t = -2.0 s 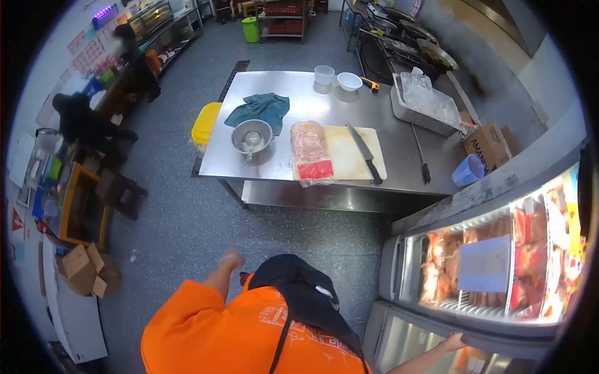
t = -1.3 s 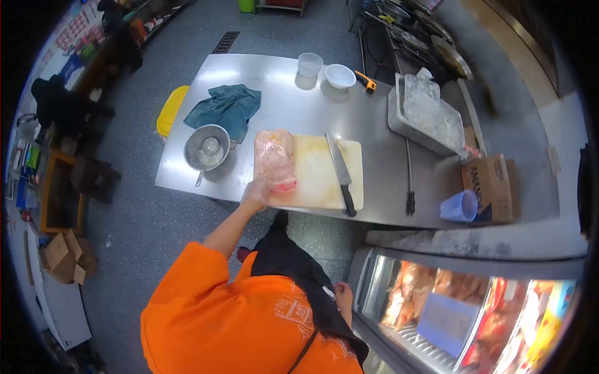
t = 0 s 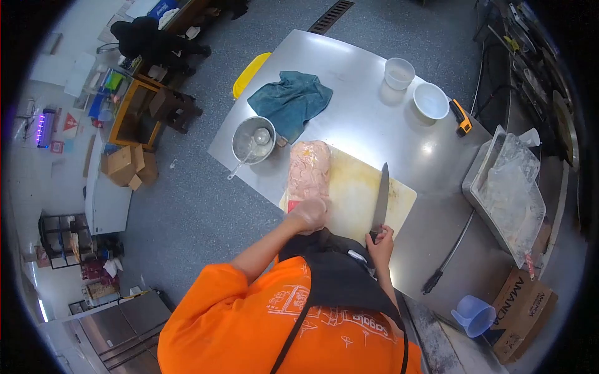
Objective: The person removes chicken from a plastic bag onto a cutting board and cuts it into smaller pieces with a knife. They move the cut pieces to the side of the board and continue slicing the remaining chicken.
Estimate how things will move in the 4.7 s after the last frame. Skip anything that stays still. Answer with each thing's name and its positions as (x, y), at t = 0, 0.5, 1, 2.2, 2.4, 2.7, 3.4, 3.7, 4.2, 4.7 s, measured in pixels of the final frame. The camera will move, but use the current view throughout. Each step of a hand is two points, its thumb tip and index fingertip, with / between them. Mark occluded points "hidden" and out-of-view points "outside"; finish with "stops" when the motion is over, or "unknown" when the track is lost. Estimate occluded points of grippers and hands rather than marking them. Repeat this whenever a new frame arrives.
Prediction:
black-handled chef's knife: (381, 205) (379, 206) (379, 207) (388, 225) (388, 224) (388, 222) (396, 242) (377, 233) (388, 236) (392, 236)
pink raw chicken piece: hidden hidden hidden hidden hidden (352, 188) (327, 202) stops
left hand: (325, 216)/(323, 212) (308, 197)/(304, 195) (301, 185)/(297, 179) (372, 212)/(372, 208) (368, 200)/(364, 198) (339, 165)/(340, 165) (353, 225)/(359, 221) (354, 225)/(360, 222) (374, 217)/(370, 211) (370, 221)/(369, 216)
right hand: (367, 235)/(383, 226) (368, 237)/(383, 228) (368, 237)/(384, 227) (384, 248)/(389, 242) (385, 248)/(389, 241) (386, 247)/(390, 241) (384, 257)/(387, 257) (375, 255)/(379, 256) (377, 255)/(382, 256) (380, 255)/(384, 255)

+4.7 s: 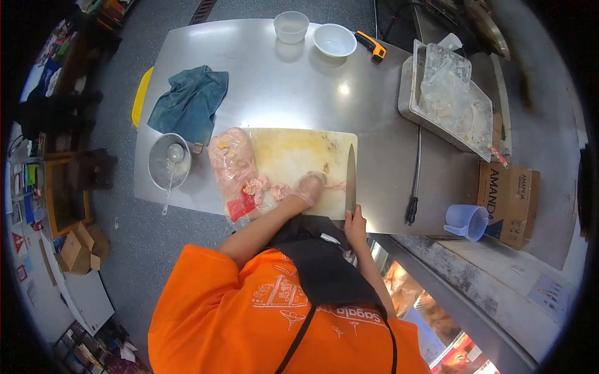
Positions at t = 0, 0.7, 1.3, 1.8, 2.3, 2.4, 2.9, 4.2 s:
flat pale raw chicken piece: (325, 184) (317, 184) (317, 182) (317, 185) (310, 183) (314, 186) (309, 184) (309, 184)
pink raw chicken piece: (278, 191) (278, 191) (278, 191) (278, 191) (278, 191) (278, 191) (270, 193) (267, 195)
left hand: (322, 183)/(318, 179) (319, 204)/(327, 182) (308, 196)/(314, 184) (308, 198)/(313, 190) (302, 174)/(297, 151) (311, 181)/(308, 159) (275, 186)/(271, 182) (275, 184)/(270, 181)

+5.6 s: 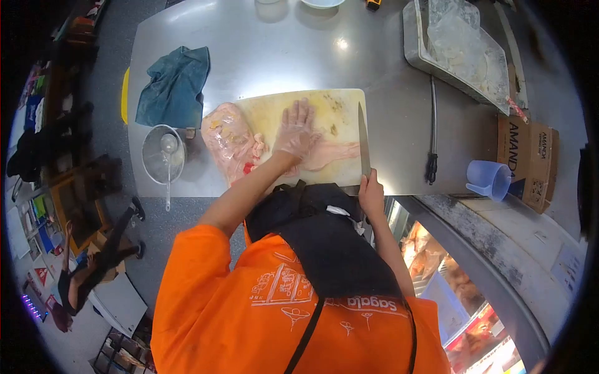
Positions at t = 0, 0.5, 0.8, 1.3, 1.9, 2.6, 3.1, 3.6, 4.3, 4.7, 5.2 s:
black-handled chef's knife: (365, 151) (365, 150) (343, 147) (346, 130) (331, 118) (336, 156) (364, 163) (347, 154) (364, 159) (361, 161) (355, 162)
flat pale raw chicken piece: (328, 152) (325, 152) (323, 148) (322, 147) (313, 147) (313, 151) (318, 160) (318, 155) (306, 163) (329, 156) (326, 152)
left hand: (323, 138)/(319, 114) (308, 173)/(316, 149) (330, 166)/(326, 158) (321, 173)/(319, 168) (318, 176)/(317, 170) (314, 159)/(308, 152) (333, 149)/(328, 152) (305, 155)/(296, 158) (354, 169)/(353, 171) (330, 158)/(329, 160) (318, 164)/(317, 158)
right hand: (365, 177)/(369, 173) (364, 176)/(369, 171) (349, 175)/(355, 171) (345, 162)/(352, 154) (331, 155)/(339, 147) (338, 182)/(345, 176) (363, 184)/(368, 180) (349, 177)/(354, 173) (364, 183)/(358, 178) (359, 181)/(355, 178) (354, 184)/(359, 181)

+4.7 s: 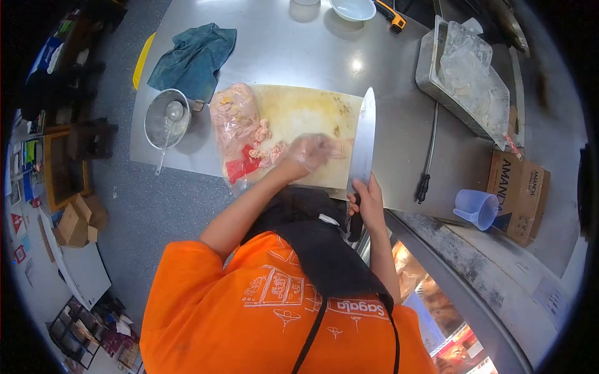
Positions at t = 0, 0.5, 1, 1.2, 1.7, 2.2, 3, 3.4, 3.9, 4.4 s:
black-handled chef's knife: (360, 159) (352, 166) (348, 156) (345, 154) (340, 150) (345, 155) (320, 120) (326, 131) (345, 163) (324, 172)
flat pale raw chicken piece: (331, 148) (327, 150) (319, 148) (318, 149) (317, 148) (316, 149) (309, 147) (310, 149) (322, 152) (321, 153)
left hand: (332, 152)/(330, 154) (316, 160)/(316, 155) (330, 169)/(331, 162) (330, 166)/(333, 158) (322, 171)/(325, 165) (327, 167)/(328, 161) (321, 177)/(324, 171) (319, 178)/(324, 171) (301, 167)/(300, 162) (300, 172)/(302, 163)
right hand: (356, 178)/(352, 175) (347, 186)/(352, 185) (350, 182)/(355, 179) (351, 180)/(356, 177) (347, 177)/(351, 174) (347, 179)/(352, 179) (329, 152)/(334, 144) (332, 158)/(338, 152) (341, 187)/(345, 185) (330, 194)/(336, 188)

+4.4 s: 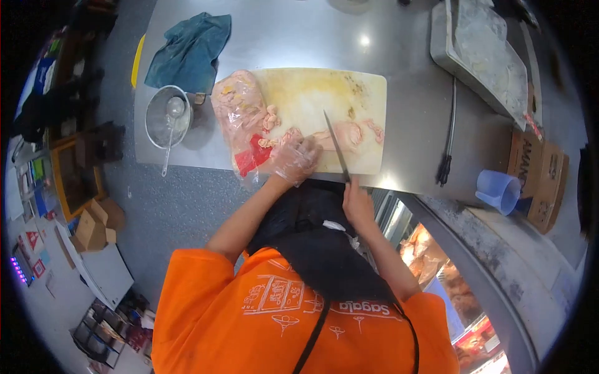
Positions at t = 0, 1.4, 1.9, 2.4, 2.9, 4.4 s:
black-handled chef's knife: (340, 157) (319, 141) (375, 154) (403, 162) (368, 148) (371, 151)
flat pale raw chicken piece: (335, 137) (315, 141) (332, 135) (337, 135) (330, 137) (321, 138)
left hand: (314, 158)/(316, 149) (306, 164)/(309, 155) (353, 140)/(353, 133) (358, 146)/(361, 137) (337, 169)/(341, 160) (341, 133)/(336, 131)
right hand: (347, 181)/(354, 175) (326, 169)/(332, 161) (370, 176)/(375, 175) (397, 181)/(400, 180) (376, 176)/(381, 172) (365, 175)/(369, 174)

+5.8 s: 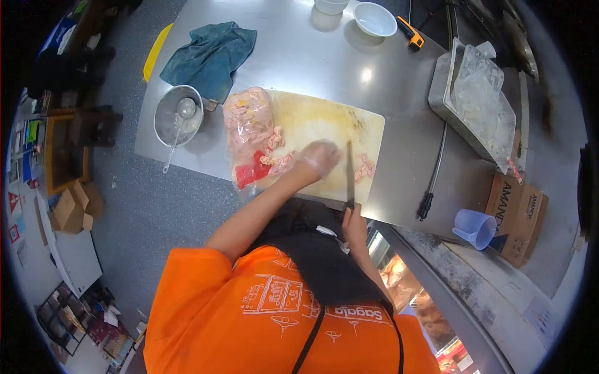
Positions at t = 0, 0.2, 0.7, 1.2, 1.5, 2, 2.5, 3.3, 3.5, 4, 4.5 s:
black-handled chef's knife: (350, 183) (373, 184) (359, 179) (348, 170) (358, 172) (358, 173) (371, 174) (332, 181) (354, 176) (374, 178) (342, 174)
flat pale raw chicken piece: hidden hidden (315, 161) (324, 163) (321, 172) (327, 172) hidden hidden hidden hidden hidden
pink raw chicken piece: (284, 163) (284, 163) (284, 163) (284, 163) (284, 163) (284, 163) (280, 162) (290, 165) (292, 166) (322, 151) (309, 168)
left hand: (336, 156)/(332, 155) (339, 153)/(338, 151) (320, 155)/(319, 157) (335, 158)/(332, 159) (315, 174)/(311, 174) (323, 176)/(320, 172) (310, 170)/(302, 168) (293, 160)/(283, 156) (305, 160)/(295, 164) (327, 136)/(330, 141) (296, 158)/(290, 162)
right hand: (348, 209)/(353, 207) (365, 204)/(369, 203) (354, 202)/(358, 202) (348, 197)/(353, 196) (355, 199)/(360, 198) (356, 200)/(360, 198) (366, 197)/(371, 194) (343, 207)/(347, 203) (351, 202)/(356, 199) (366, 199)/(369, 198) (343, 200)/(348, 197)

